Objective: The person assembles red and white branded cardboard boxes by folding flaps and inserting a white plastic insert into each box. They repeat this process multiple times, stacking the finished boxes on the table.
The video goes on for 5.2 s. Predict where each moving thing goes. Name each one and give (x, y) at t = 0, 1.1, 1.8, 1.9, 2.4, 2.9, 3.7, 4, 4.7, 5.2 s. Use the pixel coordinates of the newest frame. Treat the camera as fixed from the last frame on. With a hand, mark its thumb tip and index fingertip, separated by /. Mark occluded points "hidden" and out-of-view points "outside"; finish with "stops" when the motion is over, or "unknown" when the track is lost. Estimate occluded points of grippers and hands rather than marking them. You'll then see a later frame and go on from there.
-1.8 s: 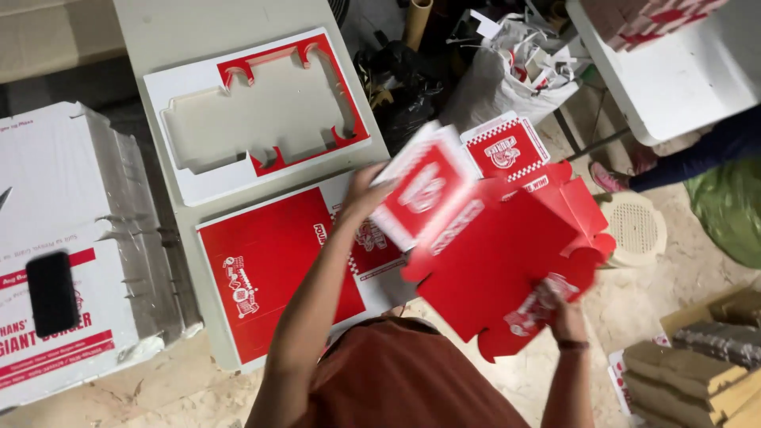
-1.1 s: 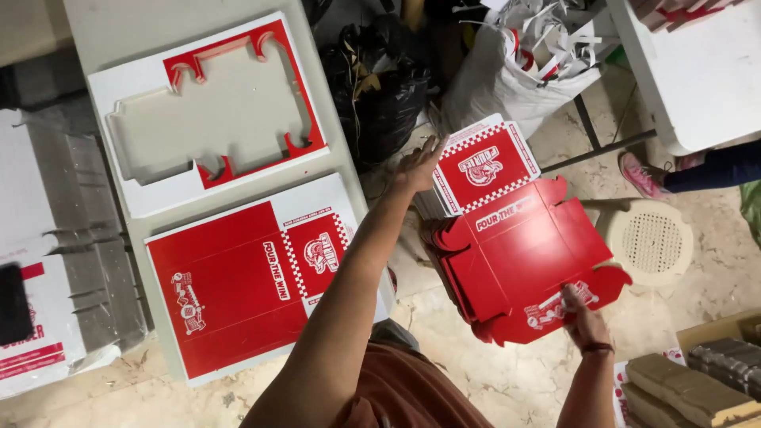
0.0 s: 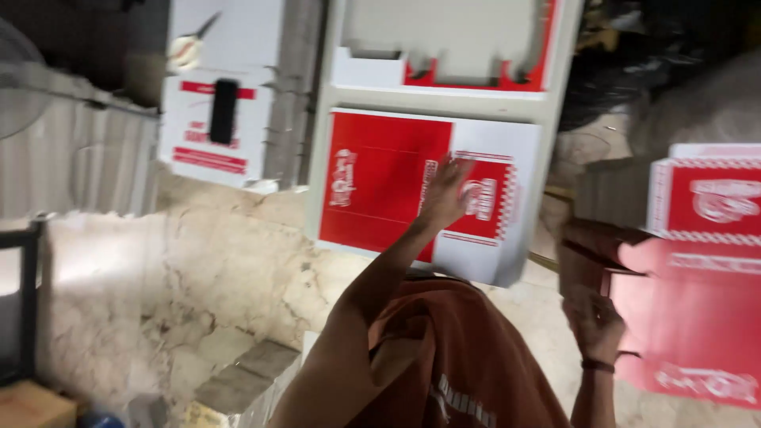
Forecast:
second bunch of red and white box blanks: (416, 188) (409, 183) (411, 184) (416, 183) (404, 218) (375, 207) (371, 187) (403, 209) stops
left hand: (470, 189)/(472, 159) (328, 204)/(323, 190) (321, 207)/(319, 190) (323, 211)/(320, 200) (310, 242)/(317, 239) (234, 198)/(252, 186) (246, 209)/(255, 194) (314, 250)/(312, 231) (456, 249)/(476, 213) (450, 222)/(474, 206)
right hand: (589, 292)/(586, 295) (511, 253)/(521, 262) (497, 260)/(504, 261) (495, 263)/(501, 263) (478, 292)/(480, 292) (556, 238)/(541, 233) (515, 286)/(531, 272) (490, 283)/(499, 278) (477, 269)/(484, 268) (525, 234)/(508, 243)

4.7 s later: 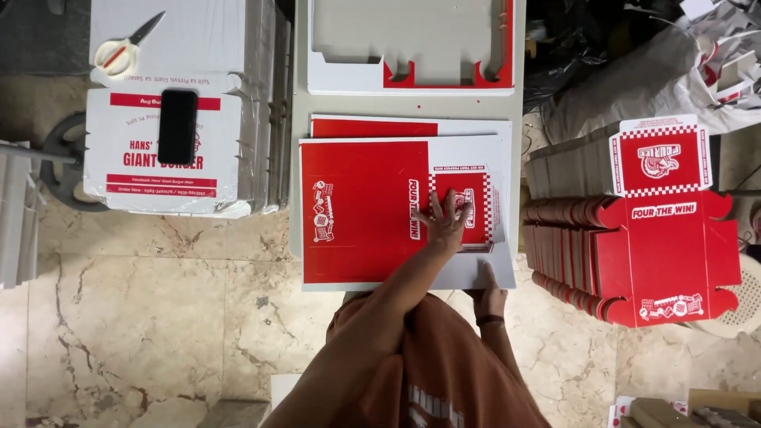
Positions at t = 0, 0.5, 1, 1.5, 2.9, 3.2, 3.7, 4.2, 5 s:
second bunch of red and white box blanks: (402, 212) (402, 212) (402, 210) (402, 213) (411, 208) (410, 207) (413, 200) (411, 207) (415, 199)
red and white cardboard offcut frames: (473, 271) (474, 271) (482, 270) (481, 275) (483, 275) (488, 271) (498, 244) (499, 241) (489, 245)
left hand: (458, 245)/(471, 207) (454, 219)/(473, 200) (458, 221)/(475, 201) (457, 226)/(476, 206) (420, 271)/(450, 232) (430, 260)/(453, 230) (407, 268)/(426, 230) (418, 258)/(432, 226) (365, 280)/(382, 235)
right hand: (484, 261)/(484, 259) (523, 218)/(503, 230) (496, 172)/(499, 194) (479, 154)/(483, 171) (453, 266)/(449, 263) (445, 264)/(444, 268) (459, 250)/(455, 259) (432, 252)/(433, 270) (377, 266)/(383, 278)

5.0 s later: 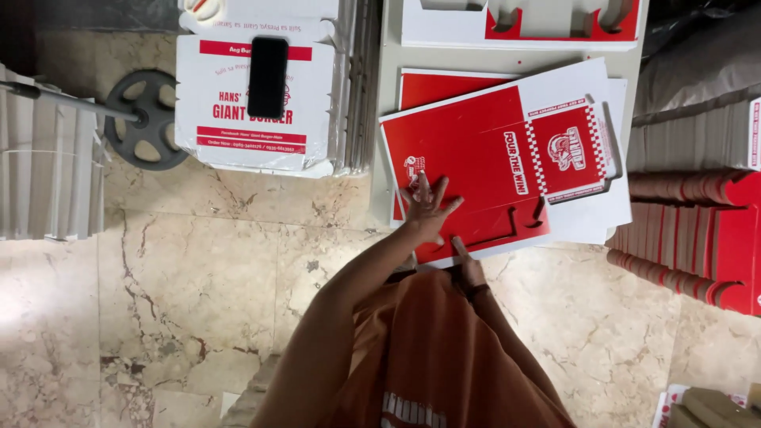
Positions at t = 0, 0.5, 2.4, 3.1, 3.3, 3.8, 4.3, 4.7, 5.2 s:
second bunch of red and white box blanks: (499, 166) (507, 170) (481, 177) (476, 178) (477, 178) stops
red and white cardboard offcut frames: (583, 218) (606, 206) (391, 200) (402, 234) (405, 236) (413, 247) stops
left hand: (441, 248)/(461, 203) (454, 242)/(481, 205) (522, 246)/(541, 223) (543, 235)/(561, 192) (550, 245)/(564, 201) (557, 248)/(566, 200) (557, 252)/(569, 202) (561, 248)/(567, 209) (555, 244)/(573, 204)
right hand: (455, 234)/(455, 248) (472, 248)/(470, 256) (539, 258)/(521, 259) (553, 244)/(544, 248) (575, 237)/(552, 239) (582, 237)/(557, 243) (580, 237)/(570, 253) (570, 200)/(577, 215) (566, 186)/(584, 205)

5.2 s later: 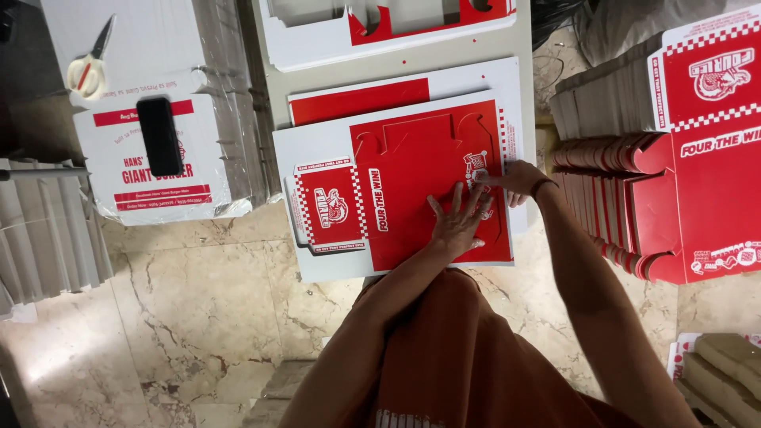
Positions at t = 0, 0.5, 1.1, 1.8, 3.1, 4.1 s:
red and white cardboard offcut frames: (335, 266) (339, 266) (340, 274) (349, 268) (334, 271) (356, 276)
left hand: (480, 240)/(490, 198) (482, 241)/(493, 201) (490, 221)/(494, 193) (470, 228)/(490, 189) (405, 252)/(414, 205) (376, 218)/(375, 189)
right hand: (477, 182)/(506, 194) (490, 209)/(514, 234) (486, 242)/(484, 248) (481, 224)/(487, 246) (405, 248)/(405, 265) (420, 264)/(415, 274)

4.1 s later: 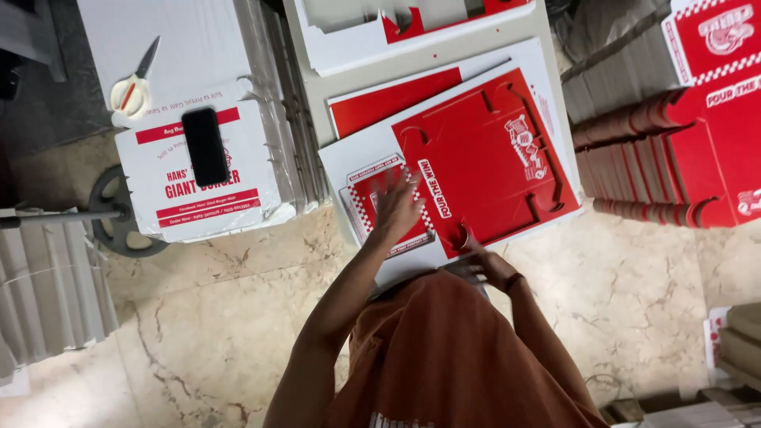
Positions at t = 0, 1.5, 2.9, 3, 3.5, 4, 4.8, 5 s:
red and white cardboard offcut frames: (410, 264) (399, 259) (399, 242) (399, 241) (399, 241) (400, 243) (456, 156) (465, 136)
left hand: (423, 203)/(419, 175) (346, 235)/(340, 234) (339, 72)/(348, 29) (341, 71)/(349, 26) (350, 73)/(355, 22) (349, 215)/(323, 223) (304, 183)/(305, 185) (279, 164)/(283, 166)
right hand: (473, 242)/(464, 259) (522, 116)/(530, 106) (526, 113)/(544, 101) (530, 79)/(550, 63) (501, 34)/(495, 9) (532, 149)/(547, 138) (554, 59)/(556, 56) (581, 20)/(587, 19)

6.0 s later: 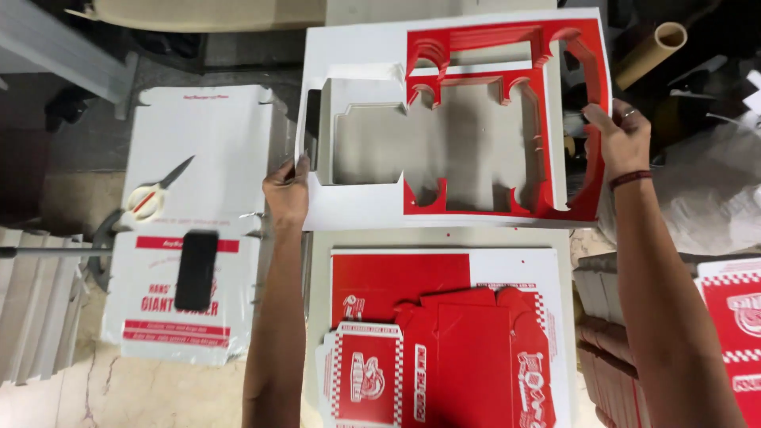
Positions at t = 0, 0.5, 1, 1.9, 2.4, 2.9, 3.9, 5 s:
second bunch of red and white box blanks: (442, 374) (442, 374) (442, 374) (442, 374) (442, 374) (435, 367) (403, 398) outside
red and white cardboard offcut frames: (452, 121) (442, 141) (444, 142) (445, 143) (445, 155) stops
left hand: (307, 158)/(309, 161) (371, 241)/(384, 183) (356, 226)/(376, 192) (334, 173)/(329, 163) (340, 334)/(296, 316) (341, 395)/(311, 372) (314, 359)/(310, 340) (646, 285)/(704, 242)
right hand: (585, 112)/(589, 113) (517, 238)/(520, 183) (530, 228)/(522, 207) (549, 176)/(565, 180) (540, 342)/(568, 335) (518, 349)/(541, 333) outside outside

